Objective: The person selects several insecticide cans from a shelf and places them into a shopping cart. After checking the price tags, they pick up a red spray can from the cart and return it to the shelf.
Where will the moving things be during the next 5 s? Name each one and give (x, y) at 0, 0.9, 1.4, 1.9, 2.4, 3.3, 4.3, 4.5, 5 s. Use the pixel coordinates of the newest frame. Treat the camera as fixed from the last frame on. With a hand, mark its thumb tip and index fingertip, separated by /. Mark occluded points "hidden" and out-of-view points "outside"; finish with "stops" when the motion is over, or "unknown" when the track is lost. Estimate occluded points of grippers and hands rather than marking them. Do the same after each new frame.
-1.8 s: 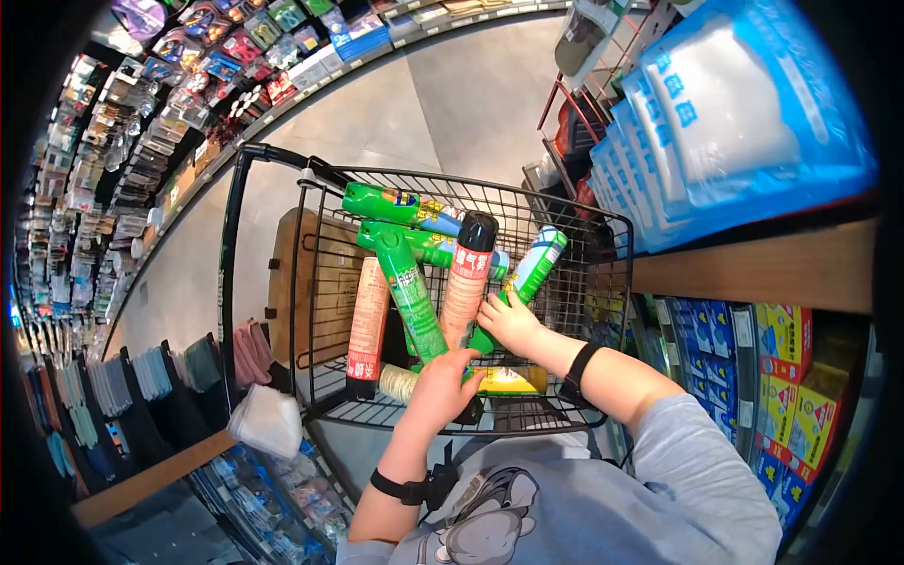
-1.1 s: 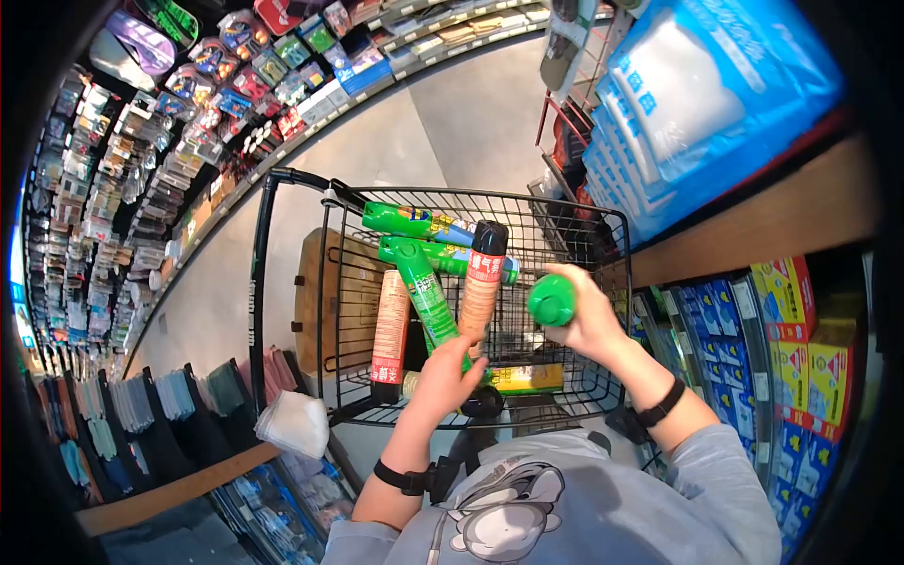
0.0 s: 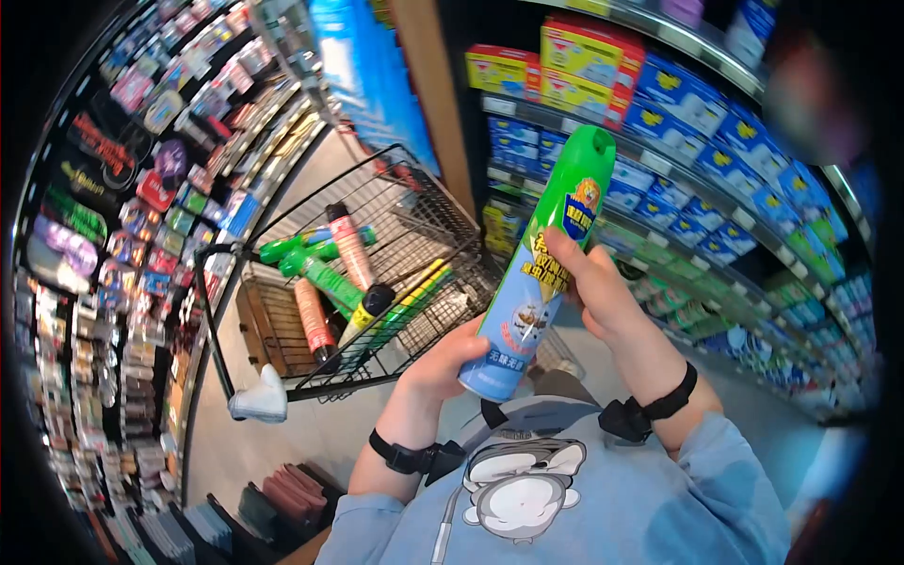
green and pale blue spray can: (544, 264) (849, 355) (875, 303) hidden hidden hidden hidden hidden hidden
left hand: (477, 342)/(528, 315) (816, 392)/(821, 356) (849, 326)/(859, 290) unknown
right hand: (549, 229)/(533, 238) (844, 376)/(857, 354) (860, 319)/(867, 306) unknown

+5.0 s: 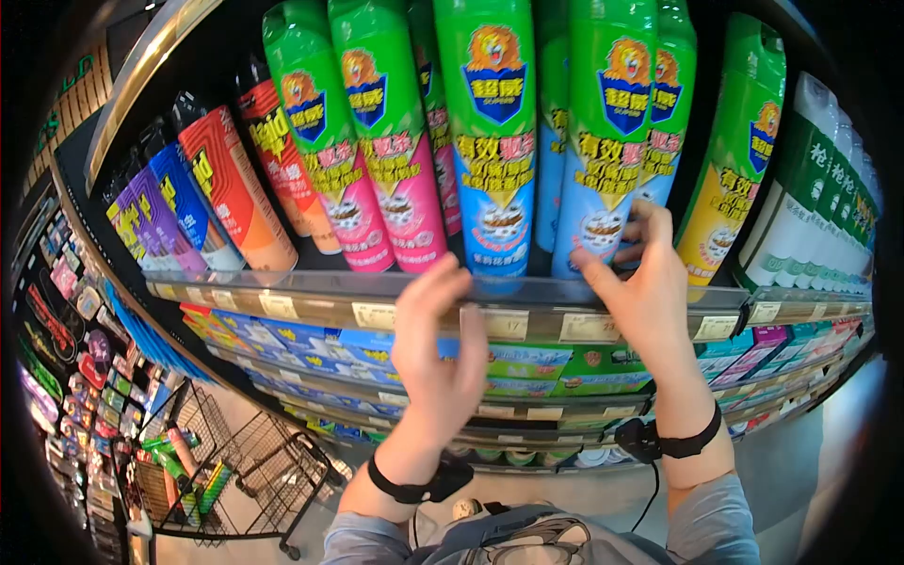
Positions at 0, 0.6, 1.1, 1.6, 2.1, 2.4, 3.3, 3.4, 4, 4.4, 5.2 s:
green and pale blue spray can: (607, 138) (611, 142) (605, 140) (605, 140) (602, 130) (602, 141) (600, 131) (598, 130) (592, 119) stops
green and bright blue spray can: (492, 134) (494, 145) (492, 132) (486, 129) (487, 115) (484, 126) (491, 106) stops
green and pale blue spray can: (552, 130) (552, 130) (552, 130) (552, 130) (552, 130) (552, 130) (552, 130) (552, 130) (552, 130) (544, 93) (528, 95)
left hand: (467, 311)/(464, 274) (525, 245)/(456, 175) (528, 234)/(474, 188) (527, 235)/(462, 182) (526, 238)/(462, 184) (526, 237)/(464, 182) (532, 219)/(437, 132) (555, 252)/(482, 142) (574, 136)/(599, 140) (568, 105)/(625, 132) (525, 102)/(574, 113)
right hand: (575, 257)/(628, 206) (574, 255)/(624, 207) (576, 257)/(629, 209) (576, 257)/(626, 212) (578, 261)/(626, 206) (611, 249)/(628, 204) (603, 246)/(624, 206) (602, 248)/(627, 208) (581, 262)/(625, 207) stops

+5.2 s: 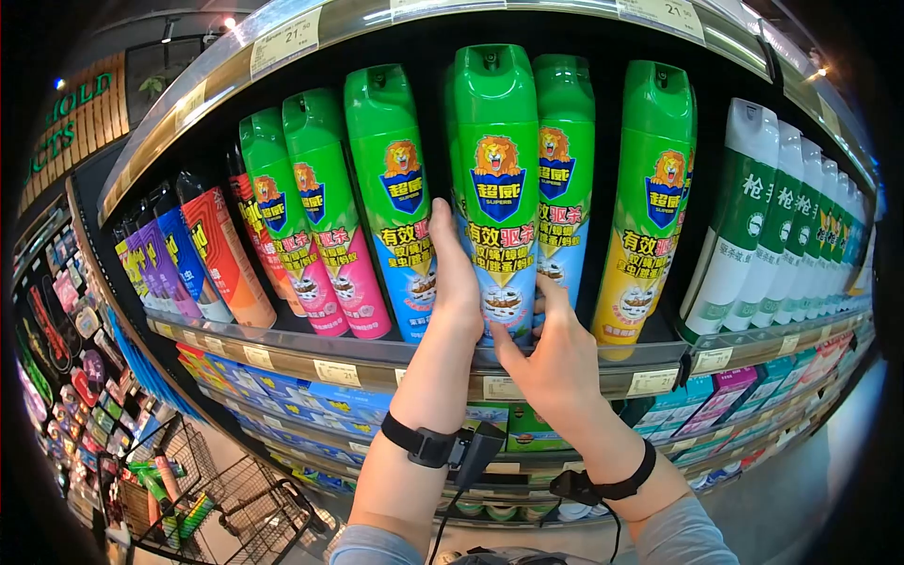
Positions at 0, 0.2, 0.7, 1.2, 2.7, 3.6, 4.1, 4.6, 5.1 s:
left hand: (434, 196)/(493, 196) (434, 200)/(493, 197) (451, 196)/(506, 197) (451, 194)/(506, 197) (545, 267)/(494, 201) (531, 307)/(484, 216) (533, 305)/(492, 221) (532, 295)/(486, 221) (528, 291)/(473, 221)
right hand: (495, 331)/(536, 278) (501, 330)/(537, 277) (518, 339)/(561, 278) (513, 338)/(551, 283) (514, 315)/(547, 275) (507, 327)/(546, 289) (510, 325)/(545, 278) (505, 312)/(520, 266) (505, 313)/(505, 269)

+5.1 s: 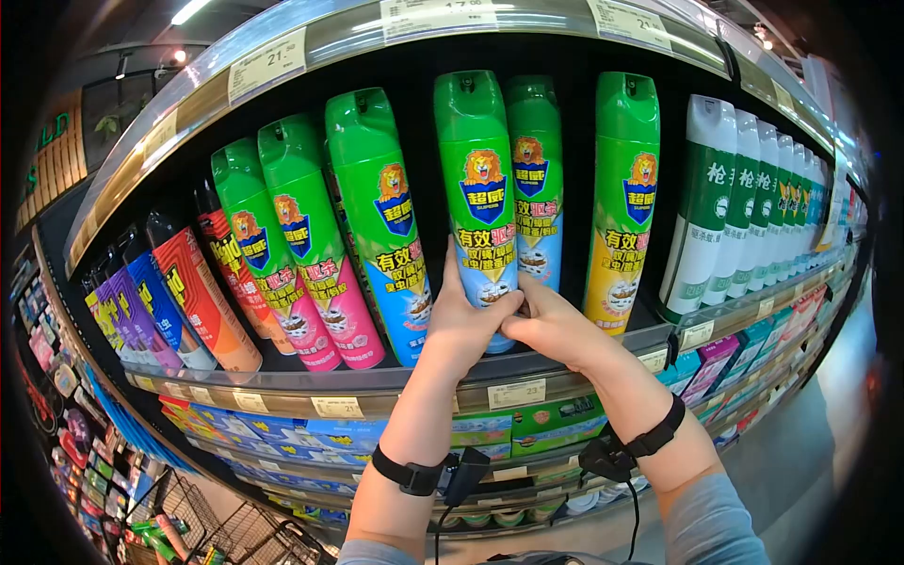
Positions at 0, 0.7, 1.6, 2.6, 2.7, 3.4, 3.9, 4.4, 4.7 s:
left hand: (518, 299)/(454, 238) (518, 288)/(463, 235) (511, 298)/(434, 236) (423, 316)/(363, 260) (422, 317)/(365, 258) (421, 357)/(359, 290) (334, 527)/(319, 513) outside outside
right hand: (500, 323)/(491, 281) (506, 319)/(502, 280) (533, 336)/(540, 303) (485, 369)/(475, 326) (466, 366)/(465, 315) (440, 363)/(450, 316) (446, 357)/(451, 315) (424, 452)/(420, 421) (246, 533)/(245, 528)

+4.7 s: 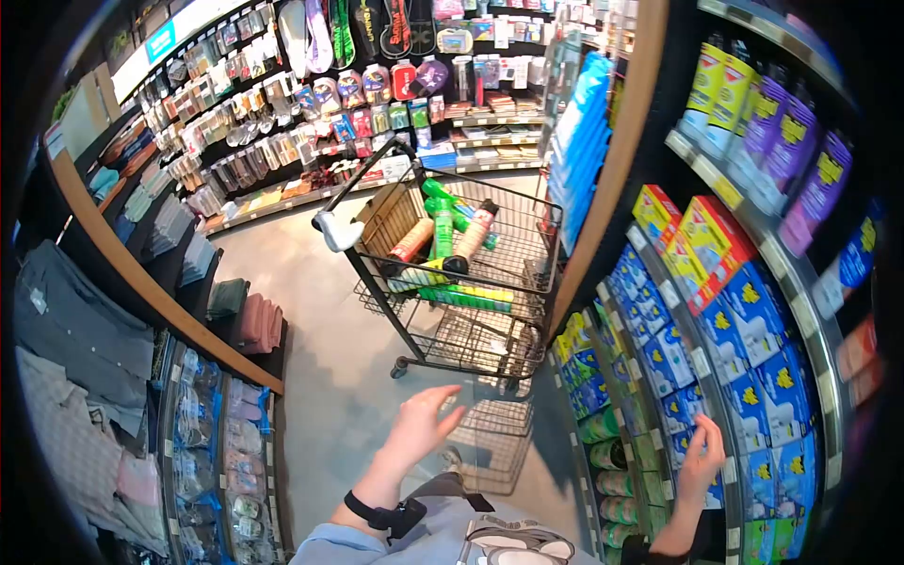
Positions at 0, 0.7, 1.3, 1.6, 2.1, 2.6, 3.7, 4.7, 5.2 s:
red Raid spray can: (475, 232) (475, 232) (474, 236) (479, 226) (516, 173) (495, 219) (629, 460) outside hidden
left hand: (463, 411)/(458, 392) (359, 332)/(352, 319) (400, 254)/(391, 247) (417, 242)/(412, 233) (460, 214)/(455, 208) (453, 232)/(486, 257) (552, 512)/(582, 471) outside/(701, 558) (822, 429)/(855, 378)
right hand: (702, 431)/(698, 421) (486, 269)/(491, 258) (467, 222)/(496, 228) (476, 215)/(492, 214) (548, 151)/(522, 154) (547, 182)/(500, 171) (647, 460)/(671, 433) outside unknown

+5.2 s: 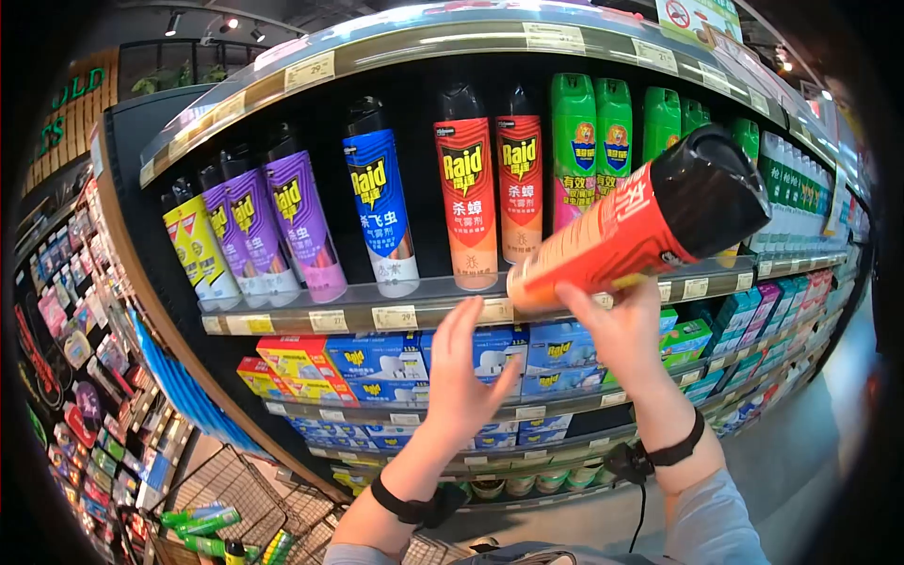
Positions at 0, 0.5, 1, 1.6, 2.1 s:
red Raid spray can: (636, 226) (560, 164) (534, 159) (523, 177) (523, 180)
left hand: (510, 358)/(475, 300) (485, 283)/(455, 227) (485, 252)/(440, 196) (482, 249)/(438, 193) (477, 248)/(438, 194)
right hand: (559, 292)/(591, 243) (519, 218)/(566, 171) (510, 195)/(559, 162) (502, 208)/(547, 187) (517, 230)/(552, 193)

